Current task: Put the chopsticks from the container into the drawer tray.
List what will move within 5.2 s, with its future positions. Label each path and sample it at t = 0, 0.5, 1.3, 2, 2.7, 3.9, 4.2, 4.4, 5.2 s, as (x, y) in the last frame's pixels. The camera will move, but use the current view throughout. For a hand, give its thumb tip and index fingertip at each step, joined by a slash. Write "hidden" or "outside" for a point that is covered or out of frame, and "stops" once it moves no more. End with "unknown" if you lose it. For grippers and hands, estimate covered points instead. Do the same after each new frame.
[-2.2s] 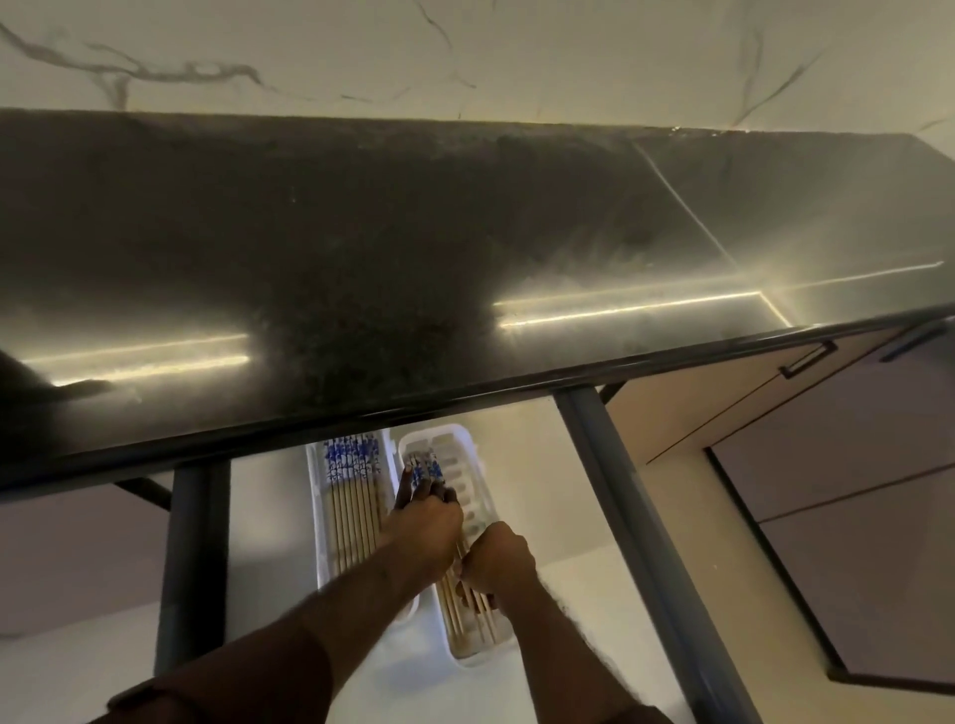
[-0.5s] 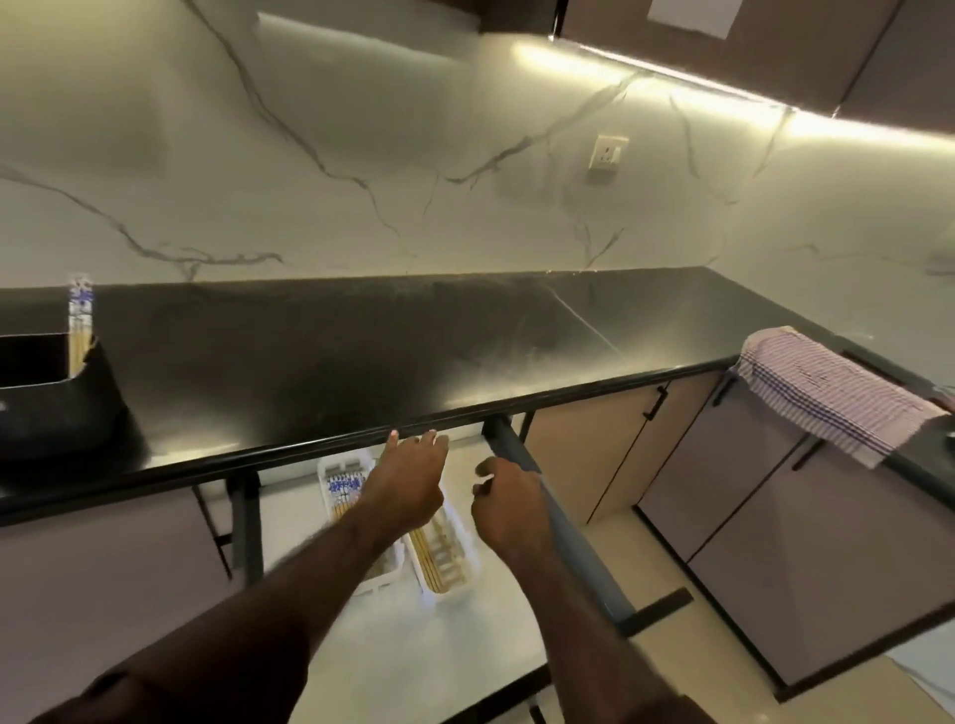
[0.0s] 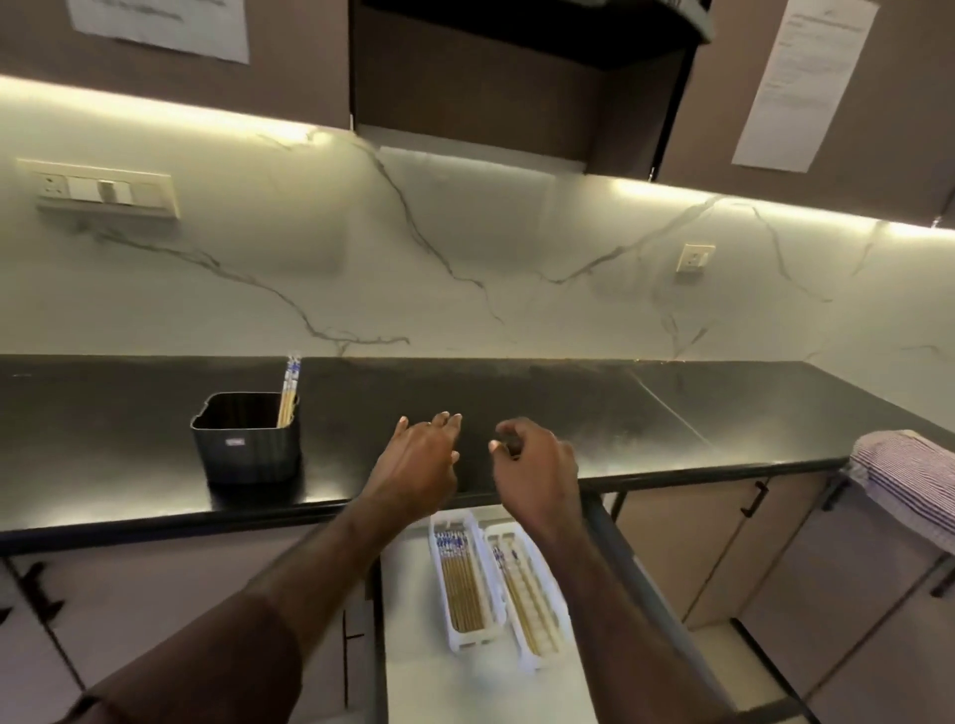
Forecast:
second bunch of wooden chopsticks with blue-white tops: (286, 403) (284, 399) (279, 393) (278, 402) (221, 308) (611, 481) (613, 513) (592, 537) (547, 586)
left hand: (452, 451)/(457, 404) (248, 373)/(262, 332) (260, 377)/(269, 350) (288, 363)/(291, 355) (207, 238)/(214, 228) (619, 424)/(614, 396) (614, 469)/(611, 446) (583, 502)/(581, 491) (546, 570)/(532, 548)
right hand: (494, 440)/(496, 421) (302, 362)/(314, 350) (279, 376)/(289, 367) (281, 374)/(278, 375) (222, 365)/(222, 360) (631, 577)/(619, 591) (645, 600)/(643, 608) (637, 611)/(628, 612) (566, 618)/(571, 614)

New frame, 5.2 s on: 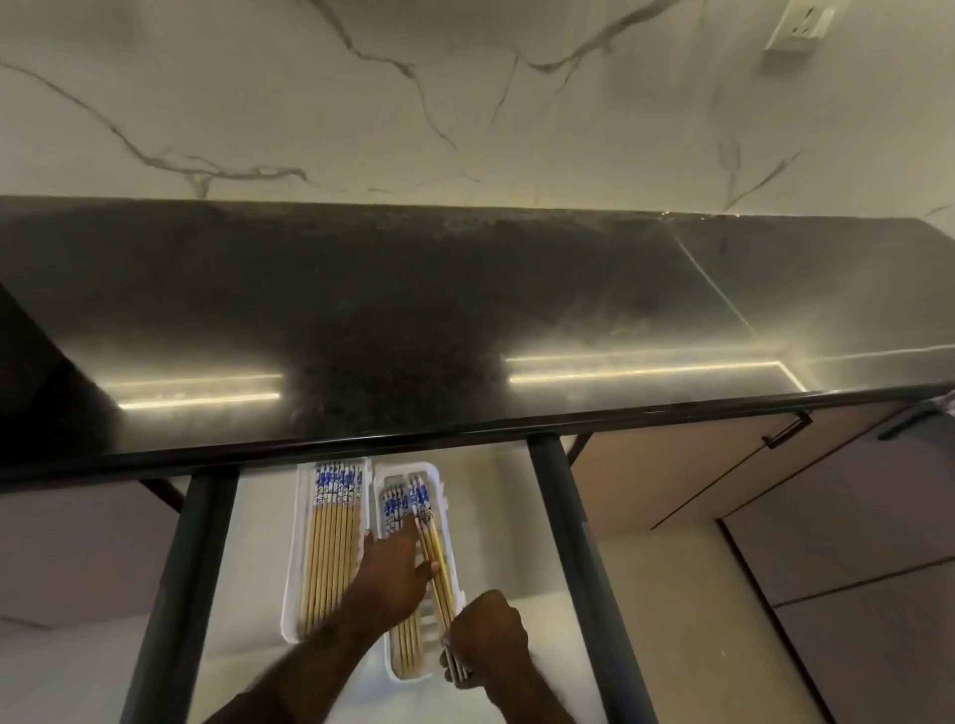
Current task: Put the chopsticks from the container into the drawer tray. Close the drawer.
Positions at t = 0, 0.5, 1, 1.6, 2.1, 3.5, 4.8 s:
second bunch of wooden chopsticks with blue-white tops: (439, 575) (421, 573) stops
left hand: (437, 557)/(428, 519) (418, 572)/(425, 519) (426, 578)/(428, 526) (431, 589)/(431, 535) (419, 592)/(411, 529) outside outside
right hand: (451, 634)/(460, 628) (433, 595)/(442, 599) (431, 595)/(427, 607) (418, 601)/(418, 608) (411, 589)/(432, 561) outside outside

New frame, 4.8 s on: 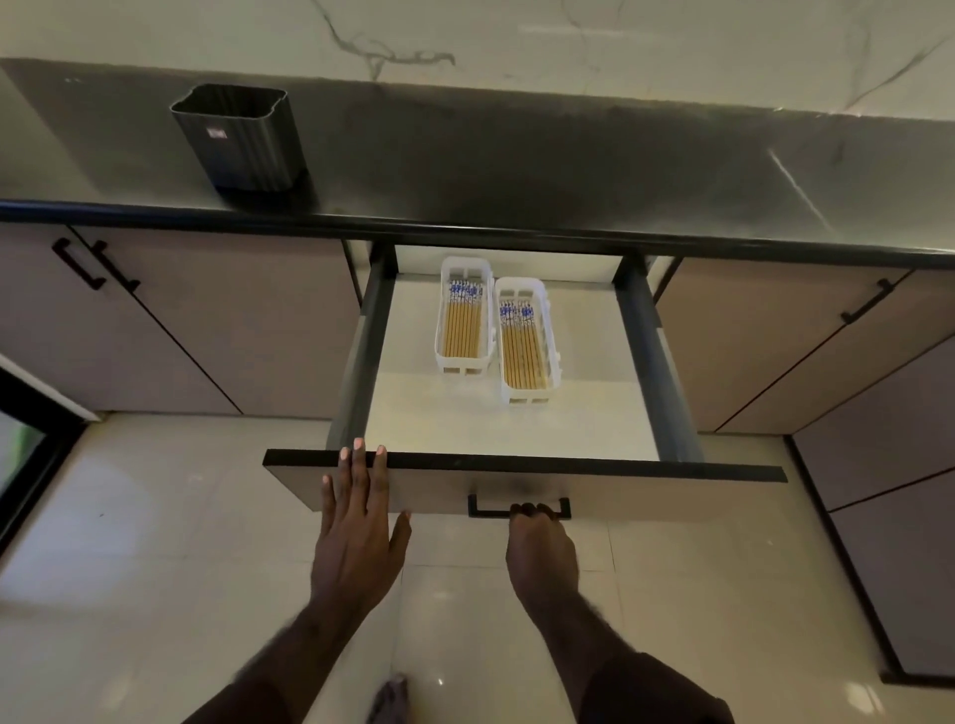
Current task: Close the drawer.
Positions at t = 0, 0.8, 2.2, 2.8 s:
kitchen drawer with black handle: (515, 403) (507, 360) (499, 308) (505, 296)
left hand: (407, 511)/(375, 451) (414, 451)/(390, 389) (424, 295)/(396, 246) (426, 303)/(402, 247)
right hand: (503, 547)/(509, 521) (514, 477)/(514, 441) (504, 336)/(511, 286) (505, 313)/(509, 286)

